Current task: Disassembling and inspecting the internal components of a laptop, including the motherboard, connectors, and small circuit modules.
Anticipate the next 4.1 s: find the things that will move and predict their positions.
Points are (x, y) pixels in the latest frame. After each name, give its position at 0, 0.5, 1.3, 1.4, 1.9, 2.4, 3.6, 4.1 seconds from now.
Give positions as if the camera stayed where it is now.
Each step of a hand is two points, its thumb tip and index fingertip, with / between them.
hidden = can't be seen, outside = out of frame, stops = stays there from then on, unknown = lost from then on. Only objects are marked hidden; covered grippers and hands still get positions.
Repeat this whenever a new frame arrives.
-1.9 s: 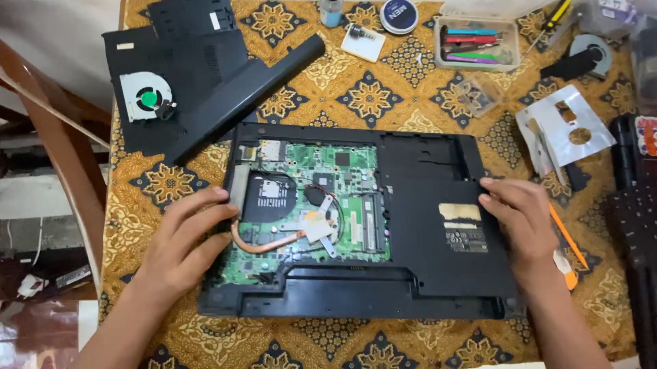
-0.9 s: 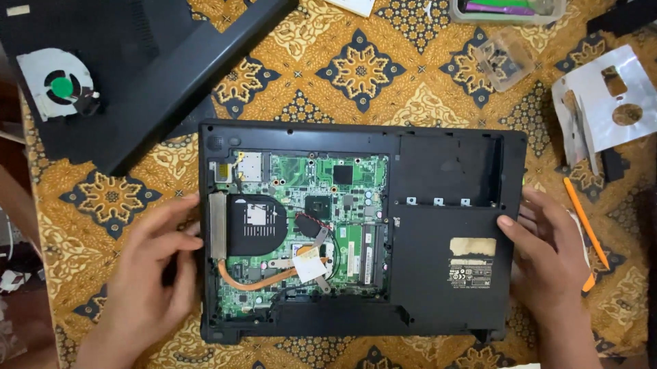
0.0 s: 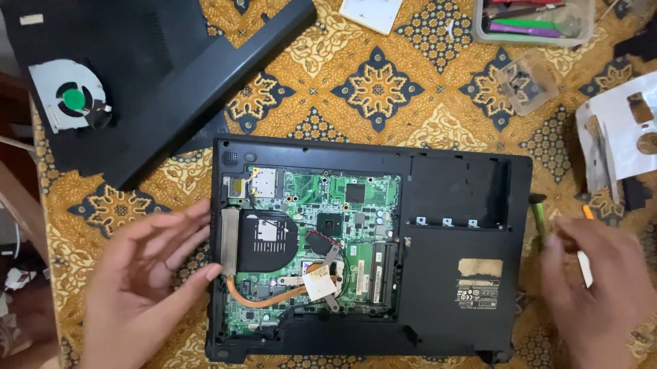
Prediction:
green precision screwdriver: (540, 218) (599, 226) (439, 230) (435, 236) (422, 254) (435, 245) (426, 253) (441, 255)
left hand: (214, 280)/(188, 223) (207, 218)/(198, 165) (216, 203)/(199, 169) (215, 203)/(199, 169) (223, 205)/(203, 167) stops
right hand: (552, 237)/(561, 222) (614, 217)/(604, 216) (453, 232)/(488, 226) (446, 235)/(478, 239) (422, 246)/(435, 255) (419, 232)/(463, 241) (420, 236)/(453, 241) (426, 239)/(466, 236)

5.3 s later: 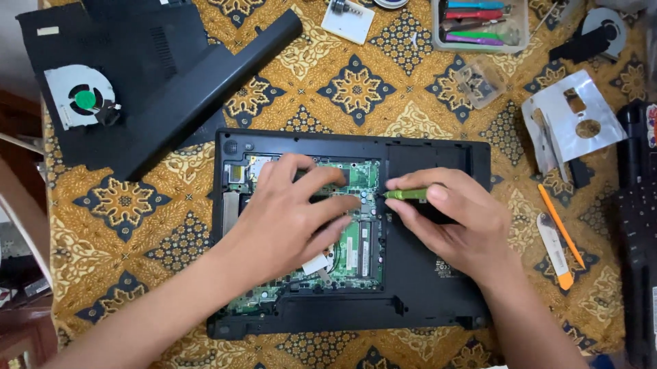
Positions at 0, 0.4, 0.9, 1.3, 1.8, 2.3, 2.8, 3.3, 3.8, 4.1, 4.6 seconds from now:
green precision screwdriver: (410, 194) (404, 191) (406, 194) (408, 196) (410, 198) (508, 201) (543, 231) (396, 299) (393, 291) hidden hidden
left hand: (349, 221)/(355, 205) (349, 223)/(355, 205) (347, 222)/(351, 209) (347, 221)/(352, 208) (362, 227)/(362, 183) (422, 155)/(395, 178) (475, 87)/(483, 70) (298, 279)/(301, 221) (293, 271)/(295, 222) stops
right hand: (394, 208)/(432, 188) (386, 198)/(414, 193) (431, 214)/(403, 221) (405, 206)/(407, 212) (432, 223)/(412, 200) (498, 215)/(493, 200) (529, 240)/(525, 222) (413, 316)/(413, 313) (411, 317)/(429, 333) (433, 313)/(418, 324) (422, 321)/(403, 333)

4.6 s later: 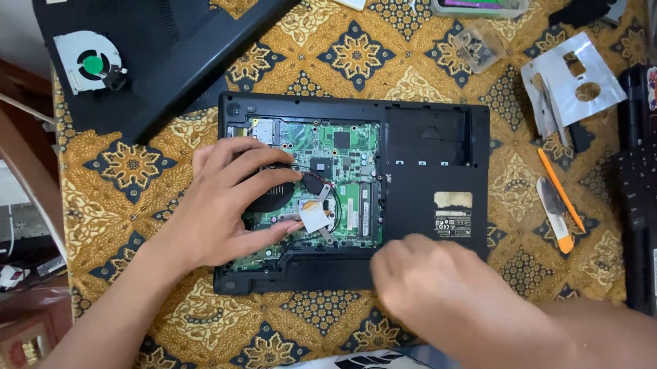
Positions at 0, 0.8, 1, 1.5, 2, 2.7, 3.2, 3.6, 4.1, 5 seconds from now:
green precision screwdriver: hidden hidden hidden hidden hidden (485, 219) (578, 187) (509, 202) (338, 248) hidden
left hand: (296, 226)/(298, 179) (296, 230)/(299, 179) (297, 229)/(298, 180) (298, 231)/(298, 180) (298, 231)/(300, 179) (454, 199)/(441, 199) (467, 35)/(458, 46) (388, 86)/(382, 74) (277, 264)/(291, 176) (268, 243)/(285, 174)
right hand: (422, 279)/(404, 290) (376, 285)/(417, 283) (408, 290)/(393, 286) (441, 279)/(417, 278) (475, 278)/(411, 246) (510, 256)/(493, 221) (559, 190)/(554, 174) (508, 217)/(492, 202) (354, 264)/(355, 258) (350, 269)/(355, 282)

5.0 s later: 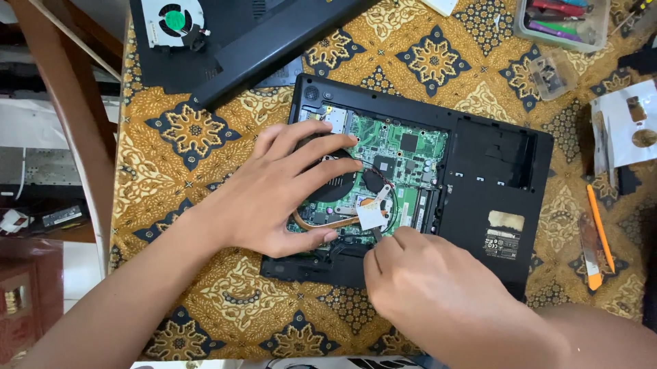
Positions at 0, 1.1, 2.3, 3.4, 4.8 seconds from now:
black laptop with exposed motherboard: (409, 199) (408, 202) (410, 196) (409, 196) (426, 203)
left hand: (333, 234)/(358, 169) (330, 214)/(357, 166) (326, 204)/(351, 158) (309, 147)/(306, 123) (509, 167)/(474, 182)
right hand: (395, 273)/(398, 286) (413, 265)/(414, 279) (385, 278)/(376, 244) (393, 274)/(397, 270) (575, 249)/(585, 222)

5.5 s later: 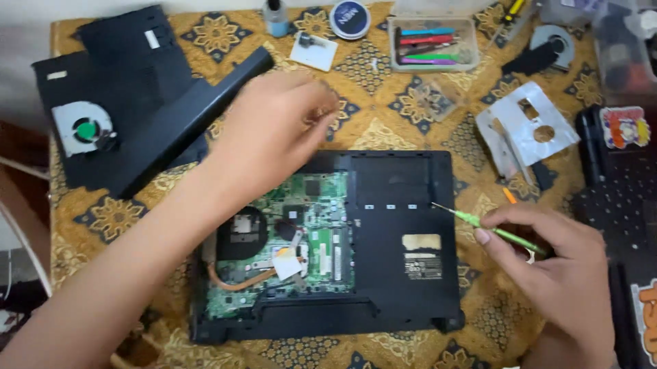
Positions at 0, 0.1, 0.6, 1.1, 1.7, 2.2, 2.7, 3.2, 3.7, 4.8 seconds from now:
black laptop with exposed motherboard: (326, 244) (326, 244) (309, 241) (307, 238) (311, 237) (310, 241) (311, 239) (311, 241) (313, 240) (277, 245)
green precision screwdriver: (495, 230) (471, 219) (283, 176) (268, 173) (256, 177) (248, 181) (247, 180) (238, 194) (228, 183) (198, 173)
left hand: (331, 112)/(332, 112) (264, 151)/(260, 149) (233, 206)/(205, 189) (226, 201)/(215, 186) (225, 198)/(214, 191) (221, 198)/(209, 191) (220, 198)/(206, 192) (216, 198)/(204, 193) (219, 199)/(205, 193) (175, 181)/(152, 160)
right hand: (484, 230)/(480, 222) (458, 224)/(454, 210) (262, 190)/(259, 175) (252, 185)/(254, 178) (243, 188)/(245, 182) (234, 190)/(235, 188) (227, 192)/(232, 188) (217, 201)/(257, 204) (220, 194)/(212, 198) (204, 190)/(191, 164)

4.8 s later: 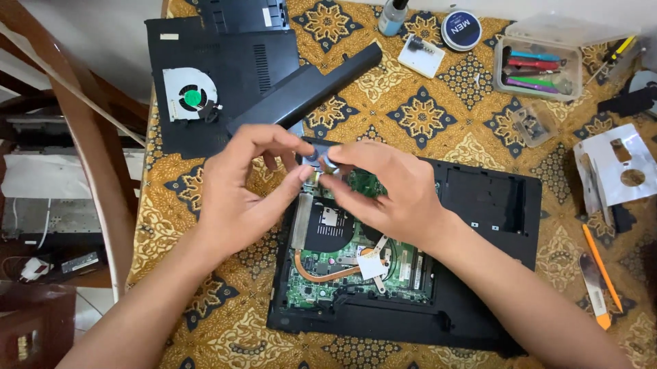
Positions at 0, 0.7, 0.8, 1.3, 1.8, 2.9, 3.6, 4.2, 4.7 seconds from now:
green precision screwdriver: (330, 165) (328, 170) (326, 172) (333, 166) (356, 152) (345, 161) (377, 157) (639, 210) (544, 178)
left hand: (306, 168)/(293, 145) (299, 157)/(306, 154) (297, 157)/(311, 153) (295, 159)/(311, 157) (309, 175)/(316, 163) (306, 184)/(305, 170) (339, 191)/(334, 182) (547, 115)/(530, 125) (392, 128)/(388, 124)
right hand: (325, 182)/(334, 155) (324, 183)/(334, 157) (324, 182)/(318, 154) (332, 180)/(339, 147) (351, 171)/(381, 130) (344, 183)/(358, 147) (368, 179)/(415, 134) (598, 240)/outside (546, 213)/(521, 202)

